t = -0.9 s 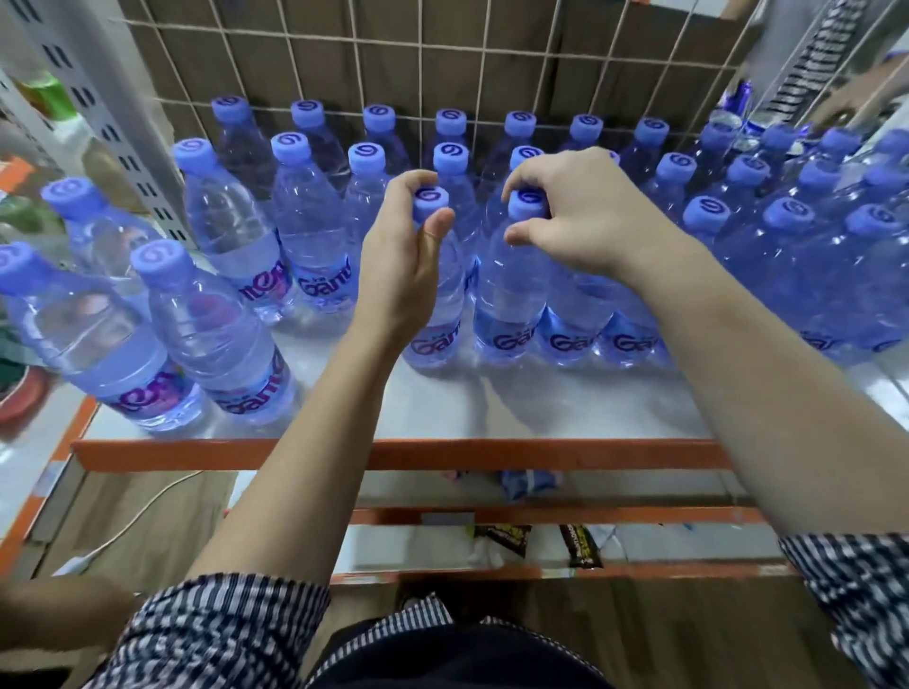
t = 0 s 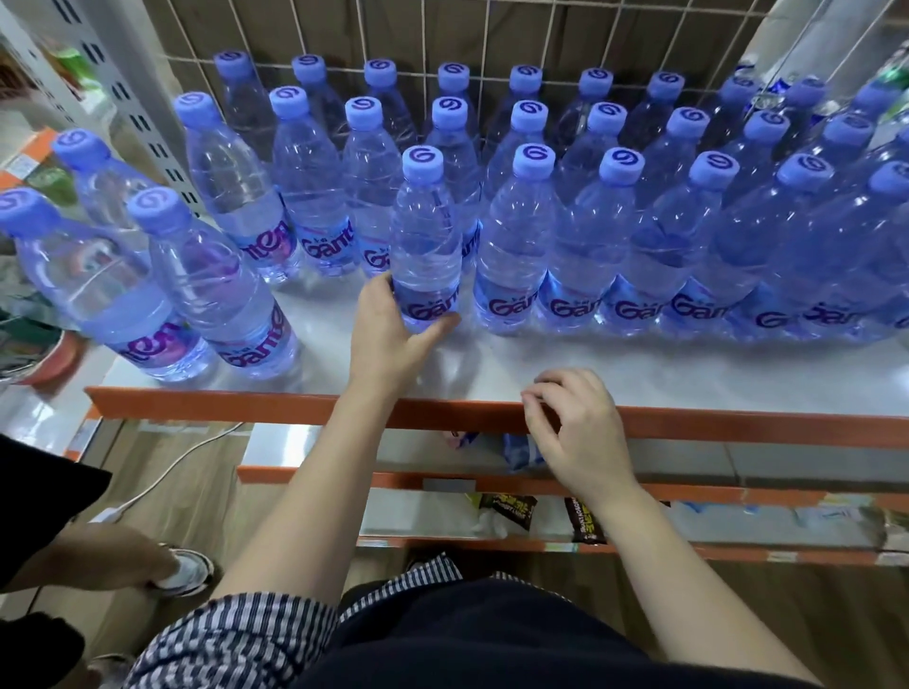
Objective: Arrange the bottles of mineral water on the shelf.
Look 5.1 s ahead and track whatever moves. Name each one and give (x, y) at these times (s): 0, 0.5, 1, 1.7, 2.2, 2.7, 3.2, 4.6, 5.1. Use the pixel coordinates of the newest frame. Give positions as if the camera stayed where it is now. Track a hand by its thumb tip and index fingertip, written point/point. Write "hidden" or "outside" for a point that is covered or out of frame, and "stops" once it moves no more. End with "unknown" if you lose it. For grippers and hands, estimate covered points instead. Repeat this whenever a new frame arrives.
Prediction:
clear water bottle with blue cap: (425, 244) (443, 238) (441, 241) (446, 236) (435, 245) stops
clear water bottle with blue cap: (217, 291) (217, 291) (217, 291) (217, 291) (217, 291) (213, 291) (297, 273) (362, 242) (367, 246)
clear water bottle with blue cap: (102, 294) (102, 294) (102, 294) (102, 294) (102, 294) (109, 303) (191, 290) (304, 233) (311, 234)
left hand: (457, 314)/(409, 282) (450, 311)/(422, 263) (408, 315)/(380, 275) (476, 267)/(411, 236) (321, 277)/(297, 255) (61, 221)/(20, 171) (167, 207)/(153, 185) (322, 287)/(281, 224) (322, 310)/(298, 247)
right hand: (530, 395)/(527, 395) (531, 394)/(528, 393) (511, 395)/(503, 388) (462, 398)/(461, 397) (344, 338)/(335, 323) (120, 236)/(177, 192) (248, 203)/(282, 188) (328, 196)/(373, 151) (395, 364)/(403, 361)

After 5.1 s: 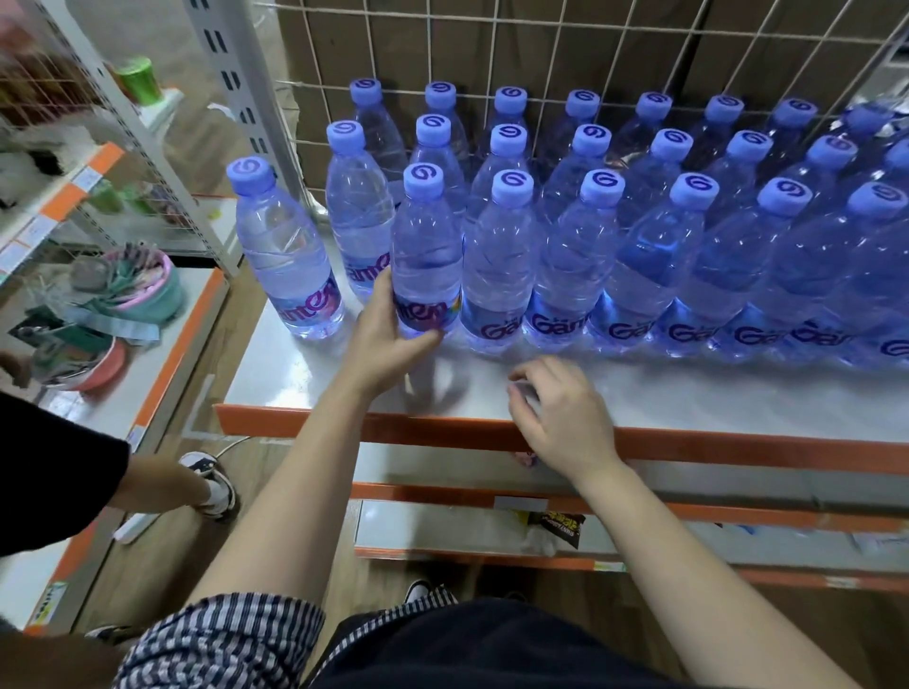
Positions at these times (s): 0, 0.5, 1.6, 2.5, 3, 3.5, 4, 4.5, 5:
clear water bottle with blue cap: (286, 254) (286, 254) (282, 258) (313, 255) (312, 255) (340, 249) (355, 250) (367, 247) (368, 247)
clear water bottle with blue cap: (361, 210) (361, 210) (342, 213) (346, 195) (327, 188) (243, 149) stops
left hand: (441, 332)/(415, 268) (443, 332)/(411, 285) (284, 188)/(244, 134) (327, 186)/(302, 169) (311, 194)/(308, 182) (342, 195)/(336, 168) (371, 329)/(342, 275) (394, 316)/(347, 276) (395, 319)/(361, 272)
right hand: (516, 387)/(518, 383) (508, 385)/(499, 353) (333, 133)/(328, 116) (351, 147)/(338, 114) (339, 132)/(324, 86) (430, 347)/(421, 337) (442, 387)/(439, 383) stops

